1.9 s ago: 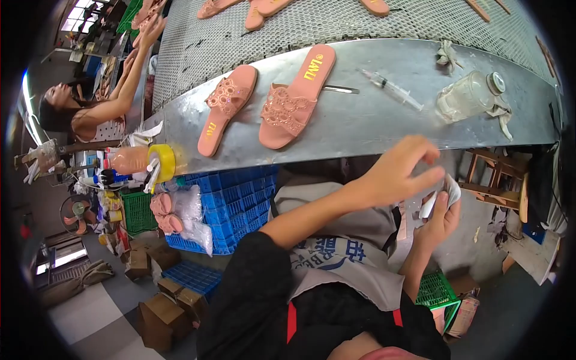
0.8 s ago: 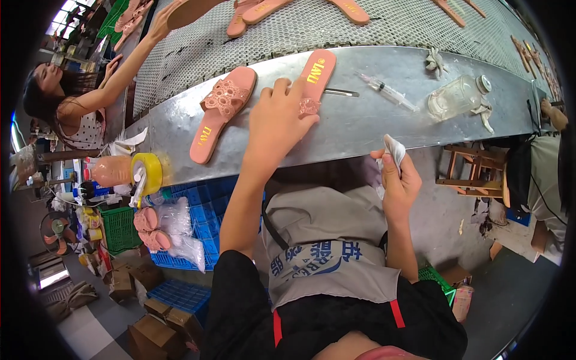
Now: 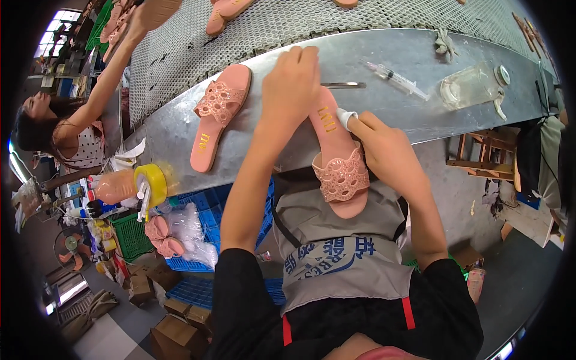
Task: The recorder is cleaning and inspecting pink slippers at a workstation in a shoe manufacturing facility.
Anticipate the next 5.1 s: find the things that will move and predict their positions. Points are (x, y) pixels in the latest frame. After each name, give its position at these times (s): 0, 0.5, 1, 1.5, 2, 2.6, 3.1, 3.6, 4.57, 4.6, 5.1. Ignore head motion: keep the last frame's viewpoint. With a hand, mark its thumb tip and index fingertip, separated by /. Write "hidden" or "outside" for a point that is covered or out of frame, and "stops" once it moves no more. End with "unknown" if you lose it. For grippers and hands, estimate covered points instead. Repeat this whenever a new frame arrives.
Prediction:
left hand: (314, 62)/(311, 54) (319, 72)/(325, 65) (315, 71)/(320, 64) (320, 69)/(323, 65) (323, 69)/(326, 64) stops
right hand: (361, 141)/(349, 121) (364, 145)/(354, 127) (362, 145)/(350, 123) (361, 138)/(347, 116) (368, 151)/(356, 130) (371, 150)/(355, 122) (372, 154)/(356, 125) (368, 142)/(353, 116) stops

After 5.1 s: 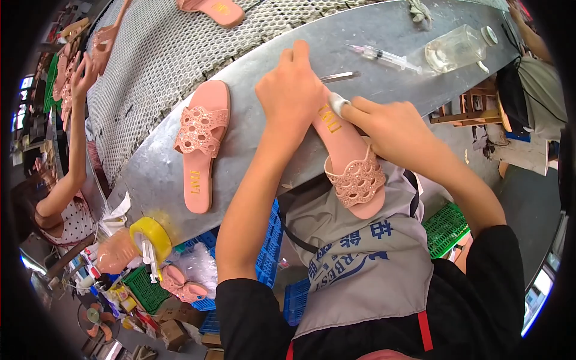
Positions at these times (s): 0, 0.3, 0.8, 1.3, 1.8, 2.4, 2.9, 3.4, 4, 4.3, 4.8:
pink slipper: (347, 153) (345, 153) (346, 154) (342, 153) (329, 148) (340, 152) (347, 156) (324, 156) (319, 169) (316, 171) (332, 160)
white cleaning cloth: (337, 103) (335, 103) (339, 110) (339, 108) (361, 88) (377, 200) (387, 205) (385, 202) (368, 189) (368, 189) (391, 217)
left hand: (299, 65)/(300, 56) (300, 66)/(300, 59) (300, 67)/(298, 57) (298, 62)/(296, 52) (289, 64)/(288, 60) (320, 178)/(309, 155) (353, 193)/(309, 162) (356, 213)/(287, 174) (353, 198)/(307, 180) (355, 202)/(313, 181) (370, 218)/(334, 198)
right hand: (367, 132)/(347, 107) (363, 135)/(343, 106) (366, 143)/(349, 121) (363, 136)/(351, 115) (373, 126)/(363, 96) (377, 208)/(357, 194) (371, 217)/(370, 202) (368, 212)/(373, 201) (367, 215)/(372, 204) (368, 212)/(370, 204) (384, 203)/(371, 188)

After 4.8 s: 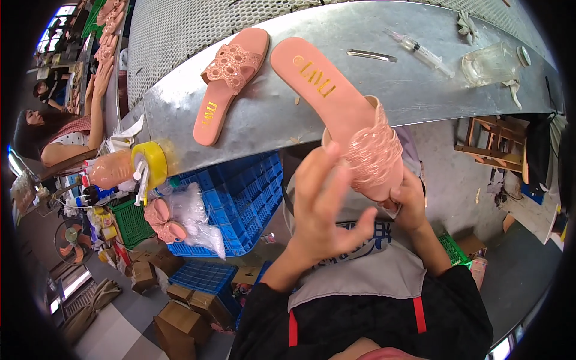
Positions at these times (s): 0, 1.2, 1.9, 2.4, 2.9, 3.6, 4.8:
pink slipper: (347, 121) (355, 118) outside outside hidden hidden hidden
pink slipper: (228, 82) (228, 82) (228, 82) (250, 78) (256, 84) (249, 93) (298, 114)
white cleaning cloth: (389, 209) (378, 208) (290, 120) (532, 122) (522, 65) (516, 77) (461, 129)
clear bottle with white cap: (493, 63) (493, 63) (493, 63) (493, 63) (493, 63) (515, 61) (495, 54)
left hand: (368, 197)/(337, 152) (293, 177)/(274, 147) (224, 129)/(197, 114) (266, 132)/(244, 112) (271, 126)/(250, 110) (277, 138)/(228, 124) (285, 56)/(289, 44)
right hand: (386, 191)/(378, 174) (395, 177)/(369, 176) (263, 96)/(275, 105) (520, 112)/(531, 111) (506, 56)/(522, 60) (534, 81)/(527, 79) (458, 130)/(456, 115)

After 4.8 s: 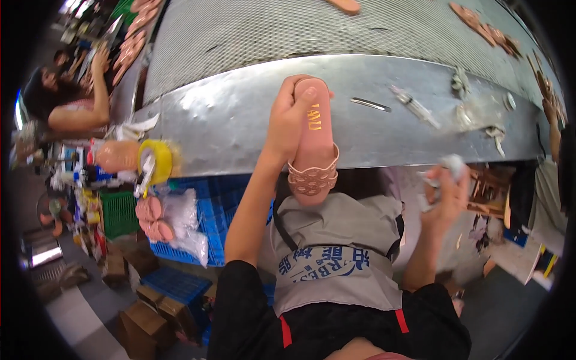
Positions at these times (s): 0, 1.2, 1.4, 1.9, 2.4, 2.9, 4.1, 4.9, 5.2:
pink slipper: (312, 142) (333, 152) (333, 155) (333, 155) (334, 156) (336, 156) stops
white cleaning cloth: (447, 171) (345, 115) (348, 126) (348, 122) (342, 111) (344, 112) (350, 114) (347, 109) (349, 108)
left hand: (313, 90)/(317, 81) (322, 119)/(330, 95) (322, 121)/(328, 96) (321, 117)/(329, 95) (320, 116)/(329, 92) (320, 116)/(332, 92) (327, 117)/(335, 93) (328, 116)/(337, 93) (331, 115)/(339, 87)
right hand: (444, 172)/(445, 159) (356, 143)/(350, 124) (357, 152)/(353, 135) (357, 151)/(355, 134) (352, 141)/(348, 119) (355, 141)/(350, 119) (359, 146)/(356, 122) stops

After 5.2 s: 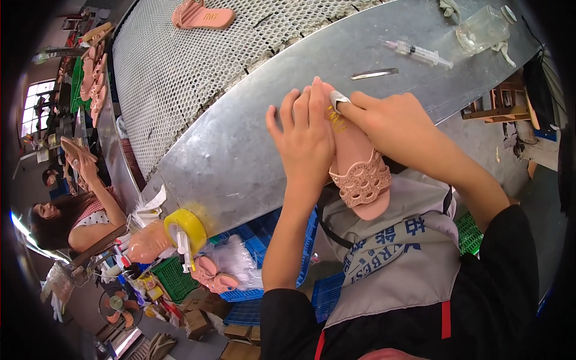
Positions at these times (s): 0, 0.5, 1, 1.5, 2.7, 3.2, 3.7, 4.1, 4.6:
pink slipper: (354, 155) (354, 154) (356, 156) (354, 155) (343, 155) (338, 168) (341, 165) stops
white cleaning cloth: (338, 99) (340, 100) (339, 106) (349, 109) (437, 160) (389, 223) (384, 214) (384, 209) (391, 211)
left hand: (323, 113)/(316, 81) (320, 114)/(313, 77) (322, 114)/(313, 78) (321, 115)/(311, 81) (288, 123)/(283, 101) (358, 182)/(336, 184) (352, 181)/(338, 185) (350, 182)/(339, 185) (362, 184)/(340, 173)
right hand: (368, 130)/(353, 107) (367, 125)/(351, 106) (367, 127)/(346, 107) (371, 129)/(352, 112) (412, 165)/(408, 138) (385, 238)/(371, 223) (384, 233)/(375, 220) (385, 228)/(384, 215) (371, 227)/(371, 208)

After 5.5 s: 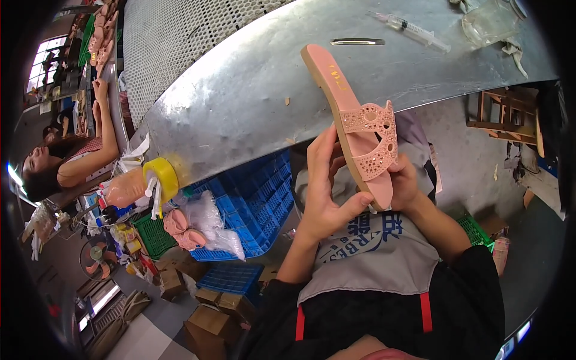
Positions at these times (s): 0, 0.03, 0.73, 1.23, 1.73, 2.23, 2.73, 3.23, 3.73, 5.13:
pink slipper: (355, 128) (354, 128) (294, 111) outside outside outside outside outside hidden hidden
pink slipper: hidden hidden outside outside outside outside outside (211, 109) (264, 354) (365, 258)
white cleaning cloth: (374, 208) (374, 208) (378, 183) (418, 185) (447, 1) (435, 7) (435, 7) (435, 7) (435, 7) hidden
left hand: (375, 200)/(330, 124) (374, 199)/(331, 124) (285, 161)/(279, 130) (251, 45)/(223, 39) (248, 45)/(221, 37) (264, 47)/(234, 37) (265, 40)/(235, 32) (209, 85)/(198, 63) (296, 237)/(225, 197) (353, 263)/(359, 246)
right hand: (392, 161)/(352, 145) (390, 161)/(352, 145) (369, 192)/(377, 192) (399, 170)/(402, 176) (407, 12)/outside outside outside (356, 73)/(334, 52) (414, 259)/(414, 271) (391, 253)/(406, 232)

